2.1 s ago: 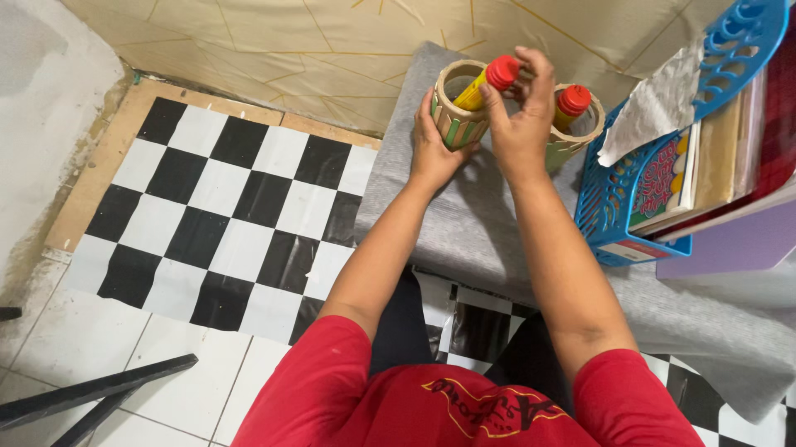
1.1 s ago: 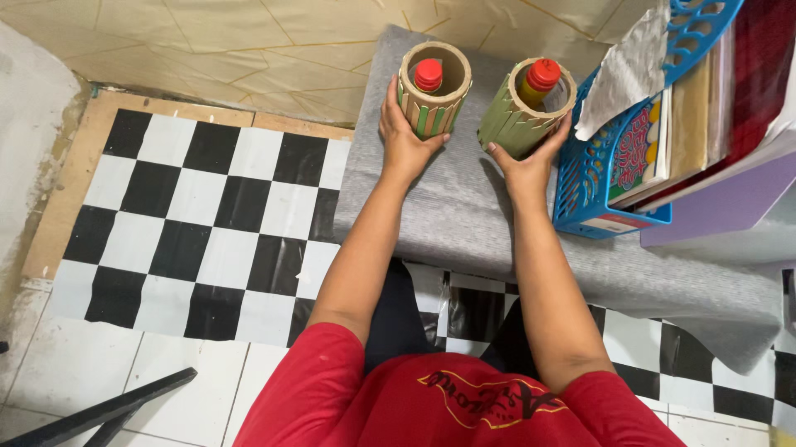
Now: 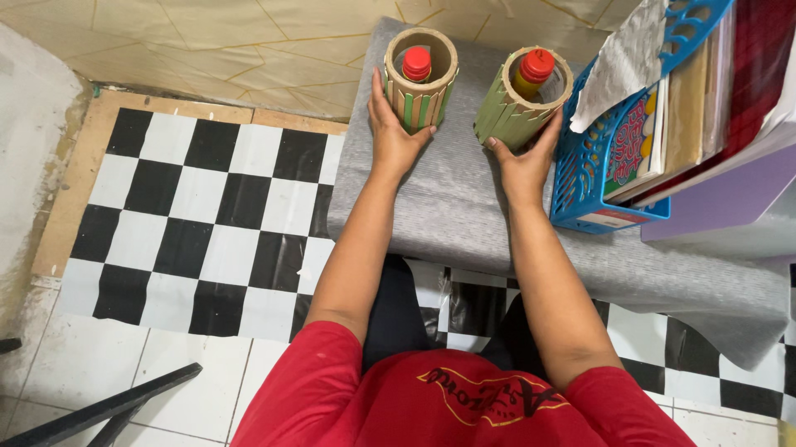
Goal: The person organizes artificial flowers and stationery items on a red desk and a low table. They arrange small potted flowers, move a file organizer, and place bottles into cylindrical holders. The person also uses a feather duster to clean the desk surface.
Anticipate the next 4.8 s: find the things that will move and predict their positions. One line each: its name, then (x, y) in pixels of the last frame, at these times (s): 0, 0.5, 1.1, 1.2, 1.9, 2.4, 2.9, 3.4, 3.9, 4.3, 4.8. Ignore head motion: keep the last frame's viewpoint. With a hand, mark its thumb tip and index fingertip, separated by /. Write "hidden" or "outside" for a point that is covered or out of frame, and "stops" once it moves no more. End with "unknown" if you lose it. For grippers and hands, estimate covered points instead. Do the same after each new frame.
green and tan striped cylindrical holder: (418, 82) (418, 82) (419, 83) (419, 83) (419, 83) (419, 83) (417, 83) (414, 100) (410, 136) (409, 156) (411, 160)
green cylindrical holder: (522, 103) (522, 102) (523, 101) (523, 101) (523, 101) (523, 101) (521, 103) (514, 123) (509, 159) (507, 174) (510, 178)
yellow bottle with red cap: (417, 66) (417, 66) (417, 66) (417, 66) (417, 66) (417, 66) (416, 67) (415, 75) (412, 112) (409, 134) (410, 139)
yellow bottle with red cap: (532, 72) (532, 72) (532, 71) (532, 71) (532, 71) (532, 71) (531, 72) (531, 91) (524, 134) (522, 153) (524, 159)
left hand: (435, 131)/(372, 71) (435, 129)/(371, 72) (411, 104)/(355, 72) (427, 113)/(355, 73) (443, 192)/(406, 161) (436, 153)/(360, 103) (433, 129)/(381, 71) (428, 148)/(375, 86) (423, 181)/(371, 118) (422, 202)/(370, 139) (423, 206)/(371, 144)
right hand: (488, 141)/(561, 102) (488, 142)/(560, 105) (486, 141)/(574, 108) (488, 144)/(574, 110) (477, 228)/(478, 208) (490, 180)/(561, 140) (491, 136)/(559, 95) (485, 158)/(549, 114) (482, 194)/(536, 146) (481, 211)/(532, 162) (484, 214)/(536, 168)

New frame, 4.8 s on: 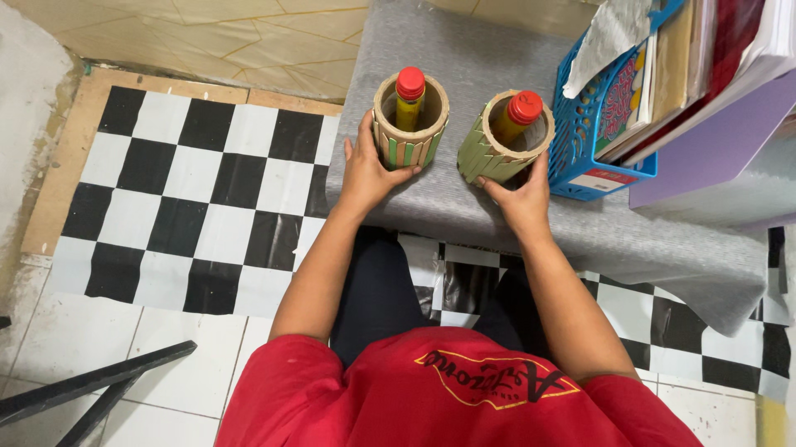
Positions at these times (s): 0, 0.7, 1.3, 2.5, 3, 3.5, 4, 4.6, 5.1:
left hand: (420, 172)/(370, 108) (420, 175)/(368, 108) (423, 179)/(361, 115) (377, 323)/(299, 231) (351, 445)/(218, 393) outside unknown
right hand: (480, 179)/(530, 132) (480, 180)/(536, 132) (490, 189)/(550, 143) (558, 314)/(551, 295) (710, 371)/(685, 353) outside unknown

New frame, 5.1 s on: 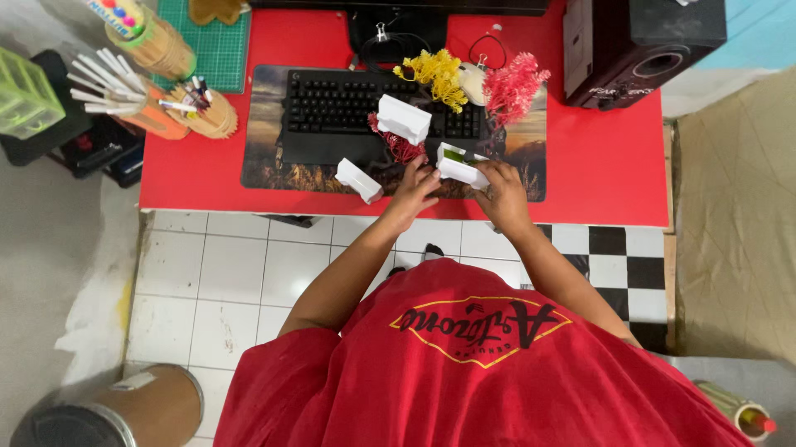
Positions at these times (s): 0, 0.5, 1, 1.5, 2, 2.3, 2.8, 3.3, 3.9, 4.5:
pink artificial plant in white pot: (489, 127) (490, 122) (508, 135) (498, 126) (483, 114) (479, 110) (475, 109) (487, 123) (493, 145) (613, 236)
left hand: (434, 172)/(426, 159) (444, 162)/(448, 150) (439, 166)/(438, 138) (439, 163)/(443, 141) (440, 161)/(442, 145) (438, 158)/(443, 148) (437, 159)/(446, 151) (449, 173)/(437, 145) (452, 188)/(443, 159) (544, 253)/(551, 234)
right hand: (474, 194)/(478, 168) (500, 183)/(501, 155) (481, 151)/(491, 131) (479, 151)/(475, 138) (471, 158)/(475, 135) (470, 154)/(469, 131) (468, 156)/(466, 131) (465, 162)/(480, 148) (472, 173)/(485, 164) (553, 294)/(594, 265)

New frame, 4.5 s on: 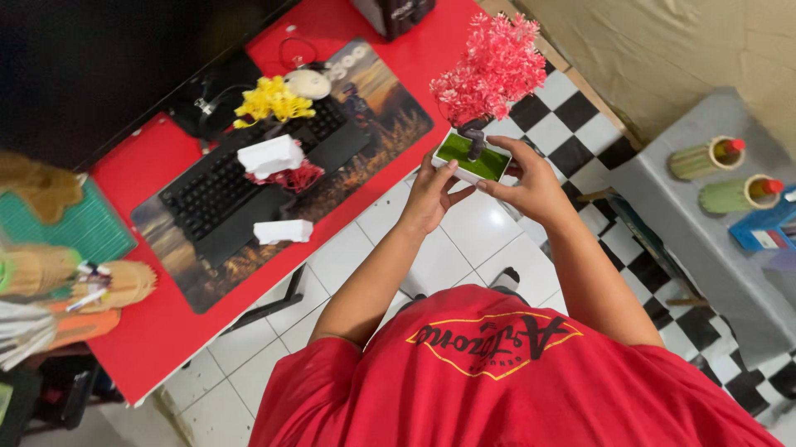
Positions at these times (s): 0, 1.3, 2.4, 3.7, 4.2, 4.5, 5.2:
pink artificial plant in white pot: (483, 107) outside (751, 149) (779, 139) stops
left hand: (452, 163)/(449, 144) (772, 174)/outside (701, 148)/(723, 144) (728, 152)/(749, 128) (630, 167)/(629, 142) (550, 201)/(545, 178) (366, 280)/(353, 263)
right hand: (480, 187)/(489, 139) outside (729, 172)/(744, 161) outside outside/(793, 217) (736, 160)/(730, 147) (472, 166)/(465, 159)

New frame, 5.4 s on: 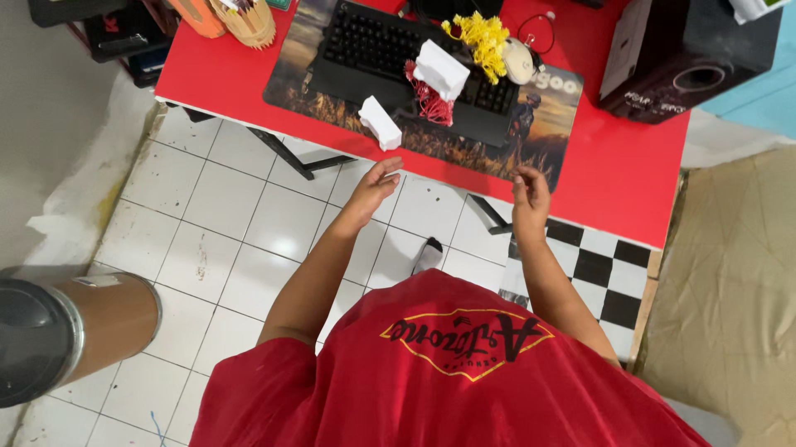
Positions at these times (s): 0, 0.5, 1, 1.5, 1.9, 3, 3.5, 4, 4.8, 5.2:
yellow artificial plant in white pot: (460, 57) (461, 52) (458, 42) (465, 23) (483, 11) (507, 23) (524, 37) (516, 26) (488, 13) (472, 11)
left hand: (397, 181)/(400, 161) (405, 133)/(409, 115) (413, 105)/(422, 90) (423, 70)/(422, 61) (439, 64)/(428, 43) (448, 68)/(461, 63) (463, 81)/(457, 58) (450, 60)/(472, 73) (446, 71)/(465, 80) (434, 69)/(450, 72)
right hand: (518, 178)/(519, 171) (453, 94)/(470, 66) (436, 84)/(455, 65) (428, 98)/(440, 66) (458, 89)/(459, 76) (498, 64)/(501, 56) (477, 77)/(488, 56) (491, 74)/(495, 62) (471, 67)/(480, 41) (458, 75)/(462, 58)

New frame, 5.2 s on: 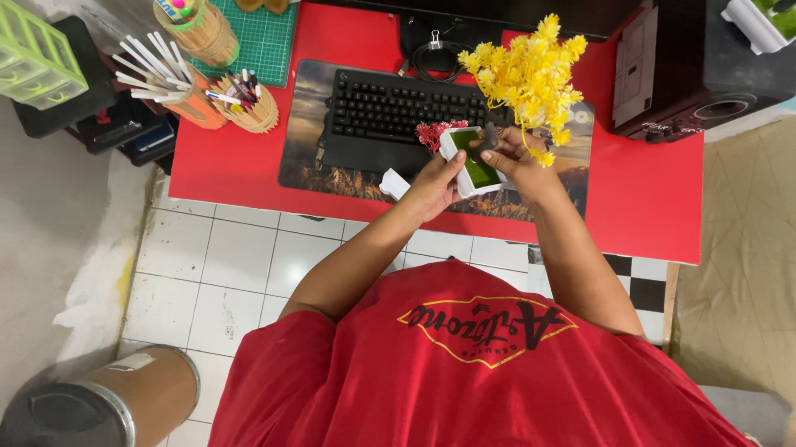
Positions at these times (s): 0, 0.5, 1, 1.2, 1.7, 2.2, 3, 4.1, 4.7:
yellow artificial plant in white pot: (504, 117) (473, 119) (512, 110) (503, 127) (445, 117) (441, 119) (490, 177) hidden hidden
dark pink artificial plant in white pot: (415, 161) (415, 161) (420, 167) (421, 170) (367, 86) (378, 90) (437, 159) hidden hidden
left hand: (459, 152)/(471, 144) (448, 156)/(453, 141) (411, 216)/(431, 177) (409, 207)/(424, 197) (374, 145)/(385, 126) (381, 150)/(391, 111) (595, 407)/(640, 390) outside outside
right hand: (485, 156)/(485, 137) (462, 162)/(473, 139) (487, 168)/(502, 137) (486, 182)/(495, 153) (443, 165)/(449, 152) (446, 145)/(452, 143) outside/(653, 431) outside outside

